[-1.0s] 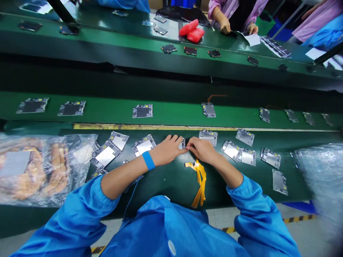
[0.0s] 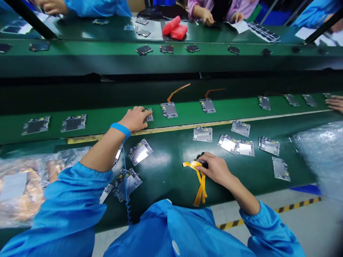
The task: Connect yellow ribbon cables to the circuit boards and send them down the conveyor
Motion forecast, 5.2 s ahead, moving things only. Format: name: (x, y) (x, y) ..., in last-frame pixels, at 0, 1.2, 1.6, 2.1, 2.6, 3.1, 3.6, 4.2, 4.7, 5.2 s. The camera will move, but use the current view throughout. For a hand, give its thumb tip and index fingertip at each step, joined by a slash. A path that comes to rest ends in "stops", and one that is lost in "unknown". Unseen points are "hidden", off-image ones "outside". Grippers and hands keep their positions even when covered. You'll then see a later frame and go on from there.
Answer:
circuit board: (147, 116) (176, 149) (176, 148) (175, 148) (175, 148) (175, 147) (174, 146) (173, 144) (163, 107) (163, 107)
circuit board: (74, 123) (74, 123) (74, 123) (74, 123) (74, 123) (74, 123) (74, 123) (74, 123) (112, 119) (126, 118)
yellow ribbon cable: (199, 170) (199, 162) (195, 161) (193, 160) (193, 160) (191, 160) (194, 166) (192, 154) (164, 91) (164, 91)
left hand: (146, 123)/(151, 112) (170, 155)/(178, 150) (170, 156)/(176, 150) (170, 156)/(173, 152) (170, 156)/(173, 152) (173, 154)/(181, 151) (173, 154)/(180, 151) (169, 149)/(180, 139) (137, 121)/(138, 110) (128, 123)/(135, 112)
right hand: (197, 166)/(198, 163) (187, 149)/(189, 153) (186, 149)/(187, 153) (186, 148)/(185, 151) (185, 148)/(185, 152) (184, 147)/(183, 150) (181, 147)/(180, 147) (199, 138)/(198, 142) (195, 165)/(196, 163) (197, 163)/(196, 165)

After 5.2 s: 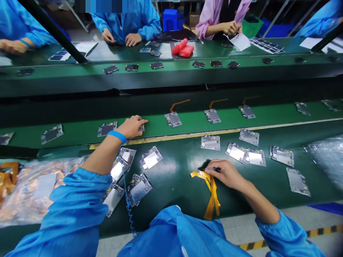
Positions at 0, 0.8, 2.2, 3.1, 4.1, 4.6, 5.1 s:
circuit board: (140, 127) (185, 155) (184, 155) (182, 154) (172, 122) stops
circuit board: (107, 129) (107, 129) (107, 129) (107, 129) (145, 128) (144, 125) (183, 151)
yellow ribbon cable: (209, 178) (206, 170) (201, 168) (202, 174) (178, 107) stops
left hand: (140, 131)/(147, 121) (181, 164)/(187, 153) (178, 161)/(182, 159) (182, 160)/(190, 159) (148, 130)/(148, 122) (140, 134)/(145, 121) (175, 159)/(180, 147)
right hand: (205, 171)/(205, 174) (195, 158)/(198, 161) (193, 155)/(193, 158) (190, 155)/(190, 156) (209, 165)/(211, 167) (203, 175)/(204, 174) (206, 169)/(205, 171)

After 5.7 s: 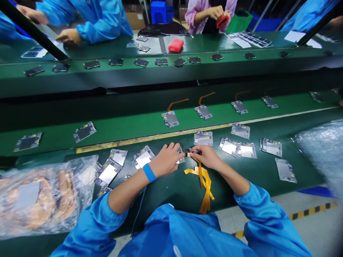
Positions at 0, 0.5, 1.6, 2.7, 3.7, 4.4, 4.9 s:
circuit board: (180, 156) (179, 154) (178, 153) (166, 119) stops
circuit board: (85, 131) (85, 131) (85, 131) (85, 131) (117, 125) (176, 155) (177, 153)
yellow ribbon cable: (199, 166) (196, 166) (197, 173) (168, 103) stops
yellow ribbon cable: hidden hidden hidden (204, 175) (202, 176) (199, 172) (198, 168)
left hand: (176, 163)/(182, 157) (177, 162)/(181, 157) (178, 160)/(187, 156) (152, 128)/(145, 115) (120, 131)/(121, 119) (175, 163)/(180, 151) (175, 161)/(182, 157)
right hand: (189, 155)/(192, 156) (189, 154)/(189, 156) (187, 152)/(186, 154) (198, 164)/(201, 162) (201, 165)/(203, 169) (192, 159)/(194, 161) (189, 157)/(192, 157)

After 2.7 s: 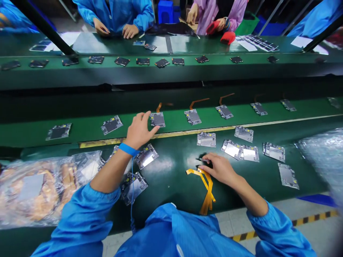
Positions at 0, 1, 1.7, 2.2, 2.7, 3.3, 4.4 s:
circuit board: (111, 125) (122, 122) (180, 155) (181, 153) (180, 153) (179, 152) (178, 151)
yellow ribbon cable: (206, 176) (205, 177) (203, 172) (201, 168) (198, 165) (197, 164) (197, 170)
left hand: (157, 126)/(150, 113) (123, 128)/(125, 116) (177, 162)/(183, 151) (177, 160)/(184, 157) (176, 161)/(180, 157) (177, 160)/(186, 155) (177, 161)/(188, 154)
right hand: (200, 165)/(203, 163) (204, 166)/(205, 170) (194, 160)/(196, 161) (192, 157)/(194, 158) (190, 153)/(191, 155) (190, 152)/(190, 154) (189, 151)/(190, 152)

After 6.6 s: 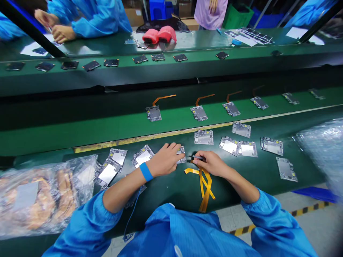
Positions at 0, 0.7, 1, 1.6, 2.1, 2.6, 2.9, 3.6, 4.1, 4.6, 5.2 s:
circuit board: (180, 155) (179, 154) (179, 154) (178, 153) (178, 152) (173, 151) (141, 124) (148, 123) stops
circuit board: (143, 156) (143, 156) (143, 156) (143, 156) (143, 156) (143, 156) (143, 156) (159, 158) (164, 157) stops
yellow ribbon cable: (201, 173) (199, 167) (197, 166) (196, 166) (199, 171) (191, 159) (140, 109) (152, 106) stops
yellow ribbon cable: (202, 176) (202, 176) (202, 176) (202, 176) (202, 176) (202, 176) (202, 176) (197, 181) (189, 170) (184, 166) (184, 165)
left hand: (175, 162)/(181, 157) (176, 163)/(180, 158) (177, 162)/(179, 158) (178, 161)/(187, 157) (178, 161)/(186, 157) (172, 158)/(186, 146) (148, 139)/(143, 127) (156, 164)/(162, 152) (162, 164)/(167, 161) (162, 164)/(165, 159) (162, 164)/(164, 159)
right hand: (193, 161)/(196, 163) (190, 153)/(192, 156) (190, 154)/(191, 156) (189, 154)/(189, 156) (188, 154)/(188, 156) (195, 147)/(196, 150) (197, 155)/(199, 156) (187, 171)/(187, 171) (178, 160)/(177, 163) (174, 154)/(175, 156) (175, 153)/(175, 155)

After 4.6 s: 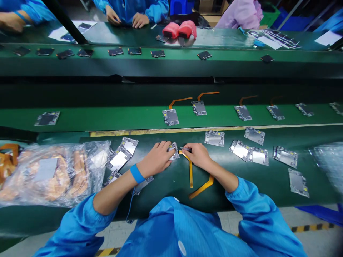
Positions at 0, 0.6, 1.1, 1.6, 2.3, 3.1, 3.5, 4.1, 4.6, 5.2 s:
circuit board: (173, 151) (173, 151) (173, 151) (173, 150) (173, 149) (140, 113) (149, 111) stops
circuit board: (119, 160) (119, 160) (119, 160) (119, 160) (119, 160) (118, 159) (118, 158) (147, 150) (180, 151) (181, 151)
yellow ribbon cable: (190, 164) (190, 163) (192, 164) (191, 164) (192, 166) (156, 96) (161, 96) stops
yellow ribbon cable: (206, 186) (206, 186) (206, 186) (206, 186) (206, 186) (206, 186) (206, 186) (214, 183) (214, 180) (214, 180)
left hand: (170, 159)/(173, 154) (169, 158)/(172, 154) (170, 158)/(173, 155) (171, 157)/(181, 153) (171, 157)/(180, 154) (141, 123)/(135, 108) (122, 161)/(121, 148) (145, 156)/(151, 140) (177, 159)/(184, 147) (178, 156)/(183, 154)
right hand: (182, 150)/(182, 152) (183, 150)/(183, 152) (182, 150)/(181, 151) (181, 151)/(181, 151) (180, 152)/(180, 152) (209, 155)/(208, 156) (216, 163)/(215, 164) (210, 165)/(211, 166) (209, 161)/(211, 163) (208, 163)/(207, 163)

